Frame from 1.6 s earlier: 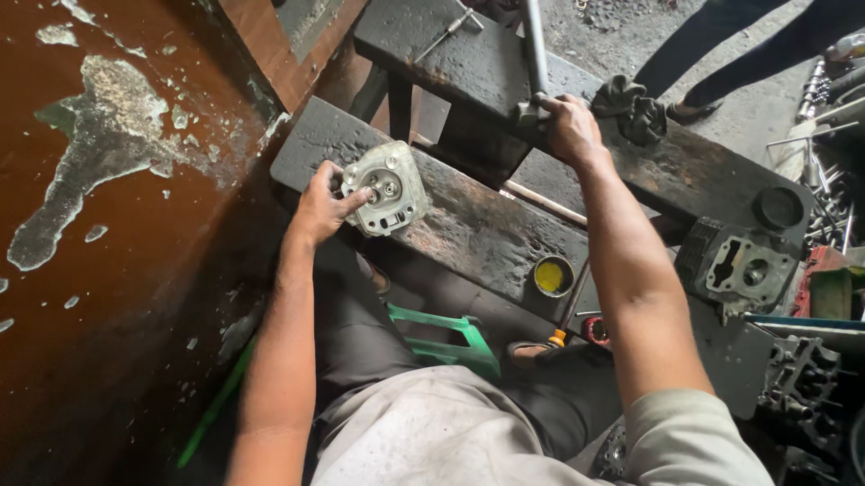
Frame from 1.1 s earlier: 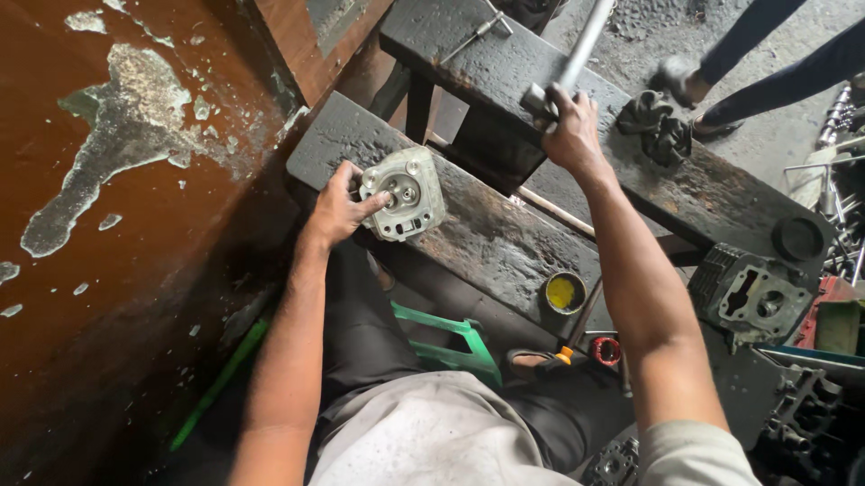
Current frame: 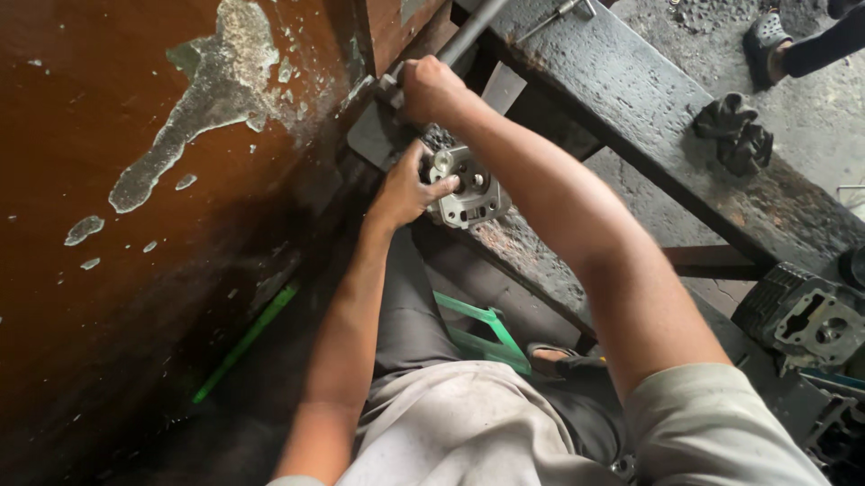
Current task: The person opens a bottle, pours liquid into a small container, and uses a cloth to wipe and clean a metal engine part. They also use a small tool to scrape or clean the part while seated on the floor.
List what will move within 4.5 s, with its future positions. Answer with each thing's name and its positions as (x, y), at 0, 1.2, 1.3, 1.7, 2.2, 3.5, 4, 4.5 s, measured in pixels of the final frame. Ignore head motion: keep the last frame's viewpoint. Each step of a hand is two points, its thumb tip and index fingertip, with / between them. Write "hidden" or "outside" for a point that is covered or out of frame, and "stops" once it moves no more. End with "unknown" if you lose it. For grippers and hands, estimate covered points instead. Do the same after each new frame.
metal-handled hammer: (439, 59) (422, 78) stops
silver cylinder head with two studs: (465, 185) (534, 203) (534, 203) (548, 210) (547, 227) stops
steel engine valve: hidden (550, 172) (550, 173) (551, 209) (552, 255) (528, 256) stops
left hand: (455, 182)/(437, 157) (525, 198)/(493, 193) (526, 197)/(494, 191) (552, 192)/(527, 179) (570, 189)/(582, 164) (504, 217)/(503, 197) (472, 262)/(468, 251) (493, 256)/(490, 244)
right hand: (399, 113)/(408, 89) (570, 190)/(572, 178) (568, 191)/(567, 181) (579, 215)/(574, 205) (577, 257)/(563, 263) (536, 288)/(531, 292) (651, 348)/(645, 346) (594, 390)/(591, 384)

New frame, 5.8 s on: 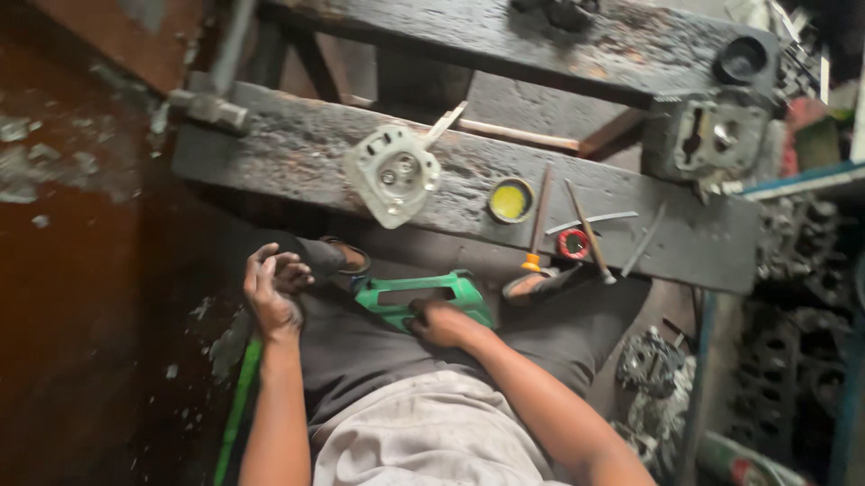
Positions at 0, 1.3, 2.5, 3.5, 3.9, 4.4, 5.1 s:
green plastic stool: (422, 300) (417, 302) (443, 320) (458, 291) (446, 298) (428, 299) (398, 295)
left hand: (267, 259)/(271, 245) (380, 234)/(375, 237) (417, 285)/(408, 275) (436, 259)/(437, 255) (445, 244)/(434, 243) (444, 243)/(437, 240) (416, 259)/(407, 255)
right hand: (409, 325)/(412, 308) (430, 329)/(428, 301) (424, 343)/(414, 324) (437, 318)/(437, 298) (443, 310)/(443, 289) (446, 321)/(450, 298) (464, 332)/(473, 314)

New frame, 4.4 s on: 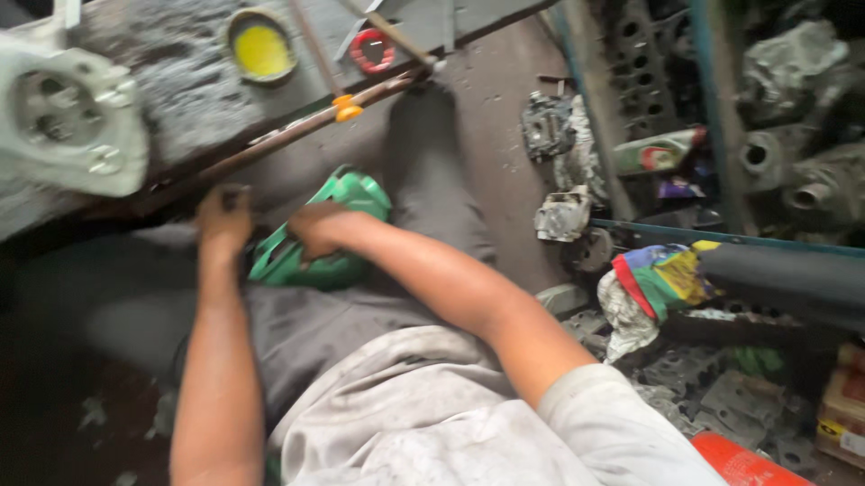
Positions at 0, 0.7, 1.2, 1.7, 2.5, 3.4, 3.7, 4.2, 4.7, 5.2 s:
green plastic stool: (322, 236) (288, 260) (281, 267) (305, 258) stops
dark grey wiping cloth: hidden hidden hidden (456, 32) (456, 32) (437, 37) (457, 150) (411, 233) (214, 318) (208, 325)
left hand: (246, 189)/(239, 190) (227, 229)/(219, 231) (233, 241)/(227, 240) (236, 242)/(222, 236) (284, 216)/(270, 211) (306, 211)/(292, 207) (310, 211)/(299, 202) (315, 301)/(286, 258) outside (65, 474)/outside
right hand: (305, 270)/(295, 242) (312, 276)/(311, 250) (318, 303)/(316, 284) (463, 202)/(463, 197) (492, 125)/(491, 129) (447, 44)/(455, 34) (469, 119)/(475, 119) (415, 241)/(414, 223) (142, 485)/(92, 467) (203, 427)/(114, 412)

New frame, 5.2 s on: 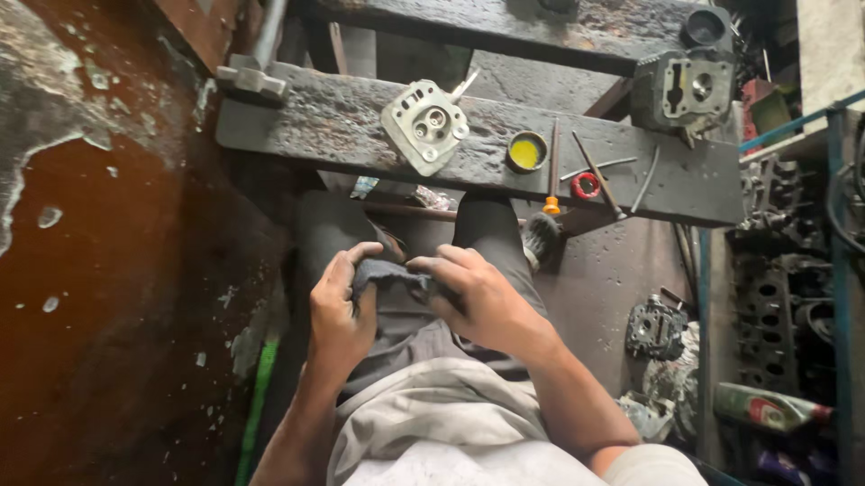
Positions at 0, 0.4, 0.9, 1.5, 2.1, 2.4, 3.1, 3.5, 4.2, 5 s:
dark grey wiping cloth: (392, 279) (408, 260) (352, 242) (400, 210) (381, 235) (387, 219) (434, 208) (427, 225) (442, 243) (436, 229)
small red container: (585, 186) (585, 186) (580, 176) (550, 120) (501, 108) (501, 94) stops
left hand: (367, 283)/(376, 247) (379, 273)/(374, 230) (385, 260)/(377, 224) (409, 206)/(422, 170) (386, 198)/(370, 199) (398, 209)/(389, 183) (403, 176)/(395, 164) (410, 156)/(439, 137) (469, 229)/(454, 167) (436, 218)/(434, 240)
right hand: (434, 303)/(414, 265) (496, 260)/(495, 240) (566, 182)/(589, 179) (544, 133)/(561, 117) (494, 119)/(514, 97) (469, 126)/(471, 99) (457, 199)/(469, 189) (425, 224)/(426, 198) (455, 197)/(442, 209) (449, 161)/(445, 181)

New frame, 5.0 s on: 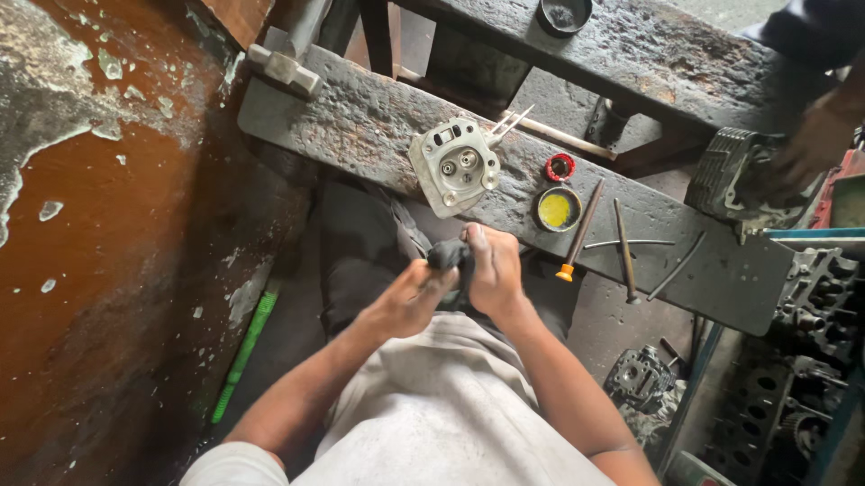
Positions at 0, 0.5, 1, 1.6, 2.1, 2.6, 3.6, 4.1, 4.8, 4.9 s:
dark grey wiping cloth: (450, 263) (403, 267) (464, 257) (448, 240) (483, 271) (517, 270) (470, 300) (480, 291) (502, 266) (505, 266)
steel engine valve: (449, 198) (449, 198) (449, 198) (449, 198) (449, 198) (457, 195) (444, 271) (450, 258) (443, 258) (450, 265)
left hand: (447, 277)/(440, 291) (391, 184)/(426, 150) (450, 275)/(468, 260) (433, 228)/(432, 221) (453, 240)/(446, 206) (463, 208)/(459, 179) (446, 274)/(401, 238) (452, 271)/(467, 268) (440, 251)/(456, 256) (451, 264)/(466, 267)
right hand: (478, 232)/(468, 245) (404, 295)/(412, 249) (467, 260)/(478, 249) (465, 291)/(463, 275) (492, 296)/(495, 291) (516, 261)/(512, 239) (475, 305)/(474, 273) (474, 296)/(454, 301) (482, 280)/(481, 256) (478, 277)/(478, 252)

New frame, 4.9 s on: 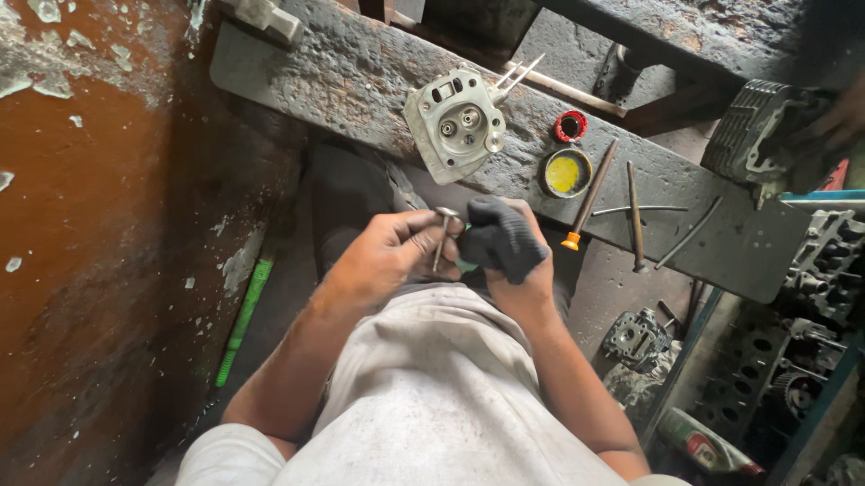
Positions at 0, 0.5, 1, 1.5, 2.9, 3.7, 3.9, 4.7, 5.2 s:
dark grey wiping cloth: (503, 239) (484, 253) (486, 279) (480, 253) (495, 180) stops
steel engine valve: (442, 236) (444, 241) (465, 259) (440, 245) (395, 218) (431, 205) (473, 226) (483, 266) (484, 264)
left hand: (443, 236)/(460, 238) (442, 257)/(442, 247) (453, 249)/(465, 239) (450, 237)/(433, 225) (399, 202)/(382, 203) (422, 194)/(424, 182) (464, 219)/(467, 195) (466, 254)/(474, 243) (454, 247)/(469, 239)
right hand: (473, 249)/(473, 222) (467, 261)/(464, 237) (517, 296)/(453, 259) (471, 263)/(474, 226) (574, 190)/(569, 178) (545, 258)/(548, 189) (526, 319)/(531, 209) (465, 317)/(530, 256) (484, 295)/(489, 255)

